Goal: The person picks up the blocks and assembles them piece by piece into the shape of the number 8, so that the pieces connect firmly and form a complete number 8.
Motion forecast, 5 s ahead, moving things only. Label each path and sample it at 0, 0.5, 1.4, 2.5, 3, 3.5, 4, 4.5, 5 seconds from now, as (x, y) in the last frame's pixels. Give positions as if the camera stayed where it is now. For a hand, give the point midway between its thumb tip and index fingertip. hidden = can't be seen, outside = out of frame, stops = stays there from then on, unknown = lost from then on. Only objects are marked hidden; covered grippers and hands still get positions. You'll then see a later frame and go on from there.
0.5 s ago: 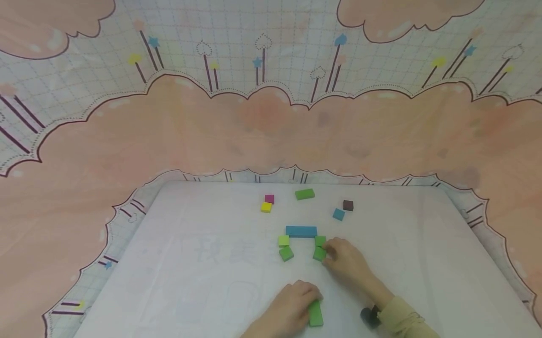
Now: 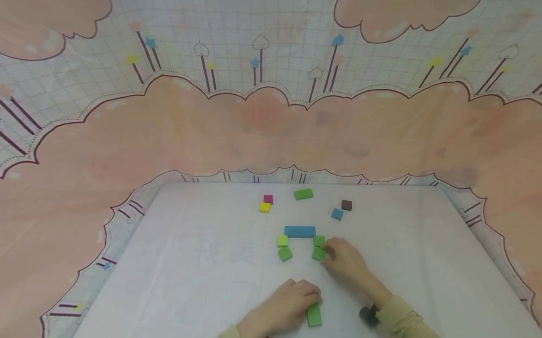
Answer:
long green block: (313, 310) (311, 309) (307, 297) (304, 272) (305, 268) (303, 265) stops
left hand: (308, 305) (303, 305) (299, 295) (296, 272) (297, 268) (295, 265) stops

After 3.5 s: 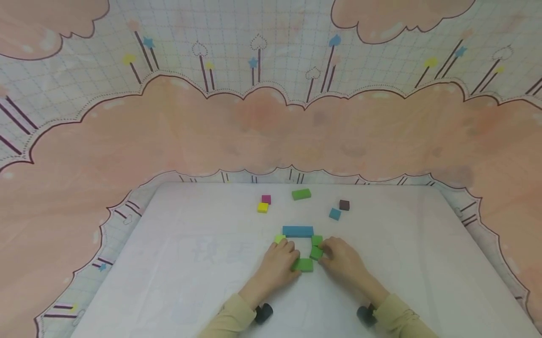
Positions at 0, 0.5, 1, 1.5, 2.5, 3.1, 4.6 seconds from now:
left hand: (294, 265) (292, 264) (293, 264) (293, 263) (291, 264) (291, 260) (277, 230)
right hand: (314, 254) (314, 254) (314, 255) (314, 255) (315, 254) (318, 252) (332, 231)

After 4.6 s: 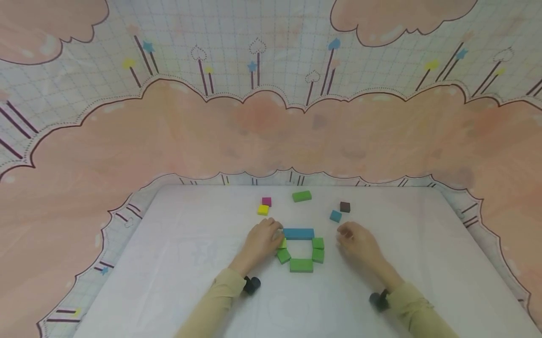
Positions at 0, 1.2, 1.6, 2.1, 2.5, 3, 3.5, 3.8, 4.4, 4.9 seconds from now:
small blue cube: (335, 216) (335, 216) (335, 216) (335, 216) (334, 216) (331, 218) (325, 219) (322, 220) (316, 224) (315, 225)
right hand: (333, 234) (335, 215) (334, 216) (334, 217) (333, 217) (329, 218) (323, 219) (321, 219) (315, 223) (313, 224)

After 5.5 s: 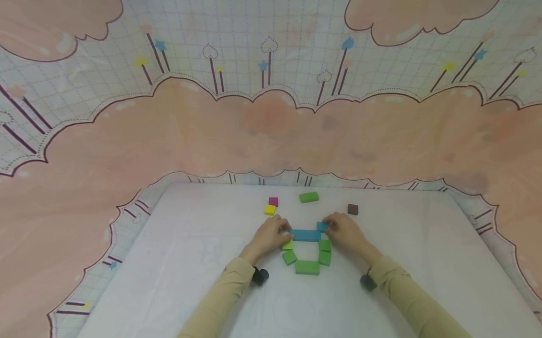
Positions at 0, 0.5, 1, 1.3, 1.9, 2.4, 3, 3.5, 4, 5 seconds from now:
left hand: (286, 234) (286, 233) (283, 231) (277, 229) (263, 216) (261, 209) (261, 208) (261, 209) (262, 209) (267, 216)

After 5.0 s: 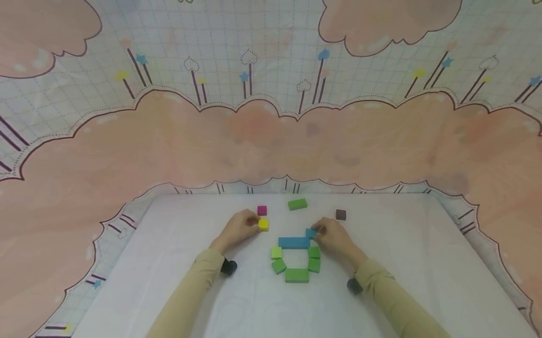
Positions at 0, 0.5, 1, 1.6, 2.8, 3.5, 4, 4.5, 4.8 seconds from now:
small yellow cube: (263, 225) (270, 227) (276, 229) stops
left hand: (255, 224) (262, 227) (267, 229) (269, 232) stops
right hand: (308, 233) (308, 234) (309, 233) (308, 233) (308, 232) (308, 233) (309, 232) (320, 226) (328, 222)

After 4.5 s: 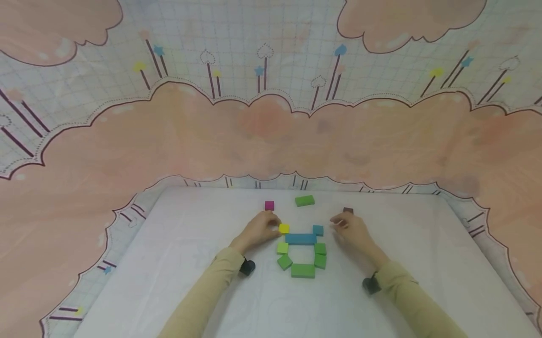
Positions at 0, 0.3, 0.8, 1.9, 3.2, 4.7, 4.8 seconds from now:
small dark brown cube: (348, 212) (348, 212) (348, 213) (347, 212) (347, 214) (327, 211) (325, 211)
right hand: (327, 224) (335, 219) (344, 213) (346, 212) (345, 213) (324, 211) (323, 211)

